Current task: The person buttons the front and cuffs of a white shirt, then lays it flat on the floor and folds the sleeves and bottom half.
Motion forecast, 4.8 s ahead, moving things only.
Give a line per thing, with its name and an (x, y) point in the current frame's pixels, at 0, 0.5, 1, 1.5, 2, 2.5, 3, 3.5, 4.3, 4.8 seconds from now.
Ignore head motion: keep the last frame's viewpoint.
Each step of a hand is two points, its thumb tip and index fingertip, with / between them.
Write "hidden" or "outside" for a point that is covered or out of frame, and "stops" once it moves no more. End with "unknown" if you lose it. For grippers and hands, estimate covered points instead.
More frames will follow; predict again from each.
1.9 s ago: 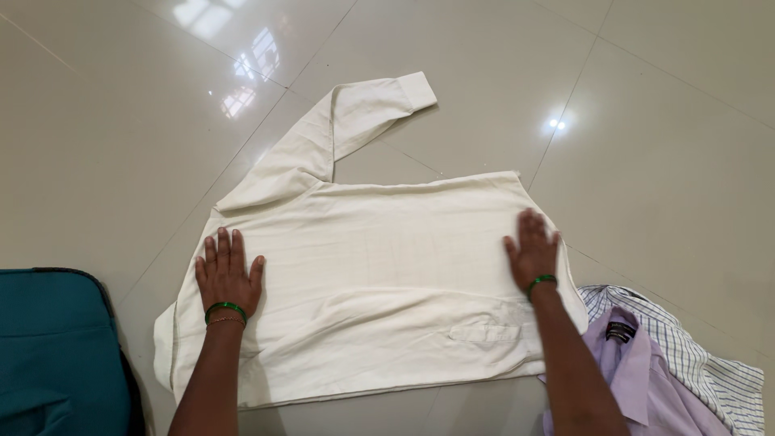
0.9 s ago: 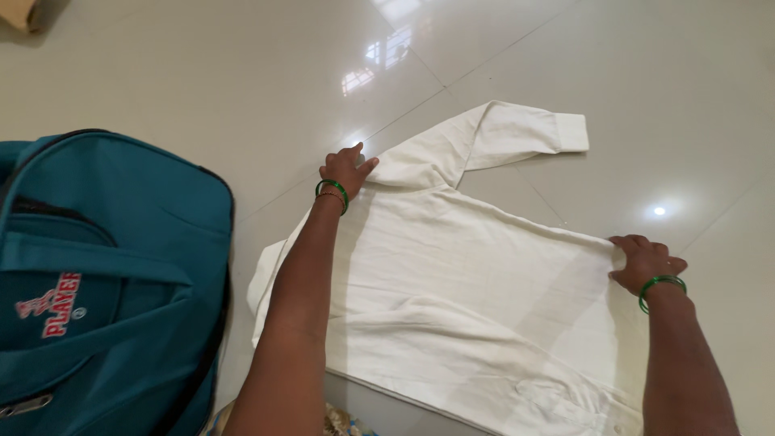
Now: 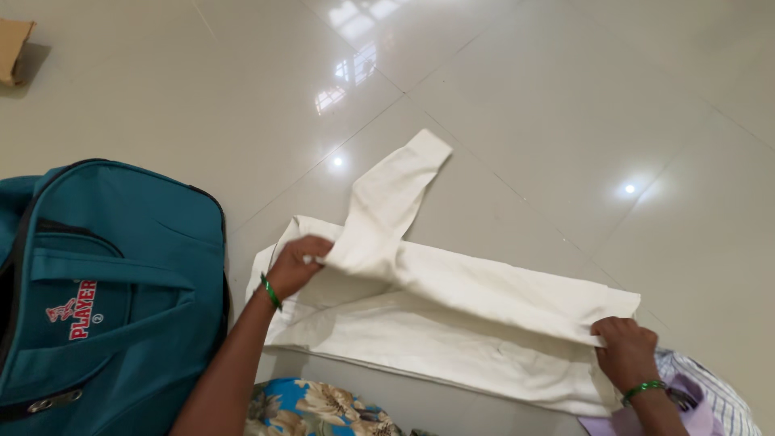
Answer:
white long-sleeved shirt: (442, 303) (437, 320) (428, 318) (433, 316) (448, 316) (454, 315) (448, 321) (447, 316) stops
left hand: (326, 262)/(332, 253) (308, 312)/(316, 307) (293, 260)/(308, 249) (334, 257)/(320, 227) (339, 255)/(330, 230) (321, 259)/(332, 245) (322, 251)/(330, 241) (421, 289)/(416, 258) (345, 251)/(330, 223) (336, 250)/(319, 222)
right hand: (601, 344)/(596, 333) (602, 362)/(592, 354) (479, 281)/(479, 260) (482, 286)/(507, 256) (559, 290)/(587, 275) (392, 229)/(400, 197) (464, 348)/(454, 351) (450, 282)/(476, 253) (451, 283)/(475, 254) (446, 272)/(469, 244)

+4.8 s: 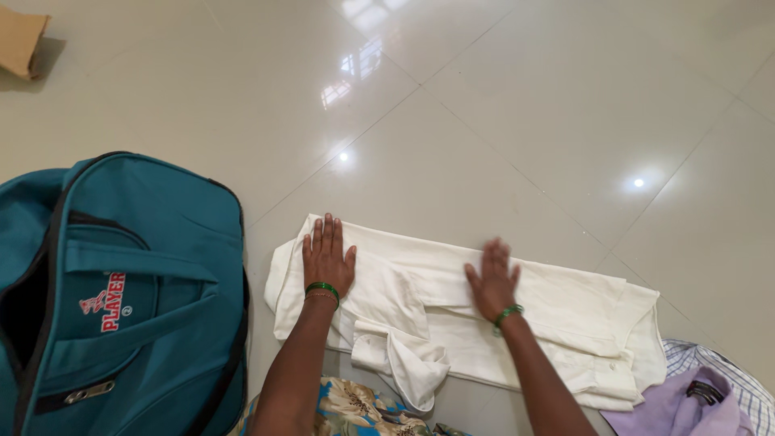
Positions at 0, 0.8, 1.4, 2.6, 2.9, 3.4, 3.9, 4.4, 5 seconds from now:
left hand: (353, 247)/(335, 219) (347, 248)/(330, 219) (346, 248)/(328, 219) (454, 270)/(442, 238) (462, 268)/(434, 238) (353, 236)/(333, 209) (351, 239)/(331, 212) (349, 240)/(329, 212) (342, 253)/(323, 226)
right hand: (462, 267)/(485, 239) (423, 268)/(443, 235) (545, 280)/(577, 261) (559, 282)/(590, 265) (560, 288)/(592, 270) (565, 291)/(596, 274) (389, 276)/(403, 241) (567, 286)/(603, 270) (481, 299)/(497, 279)

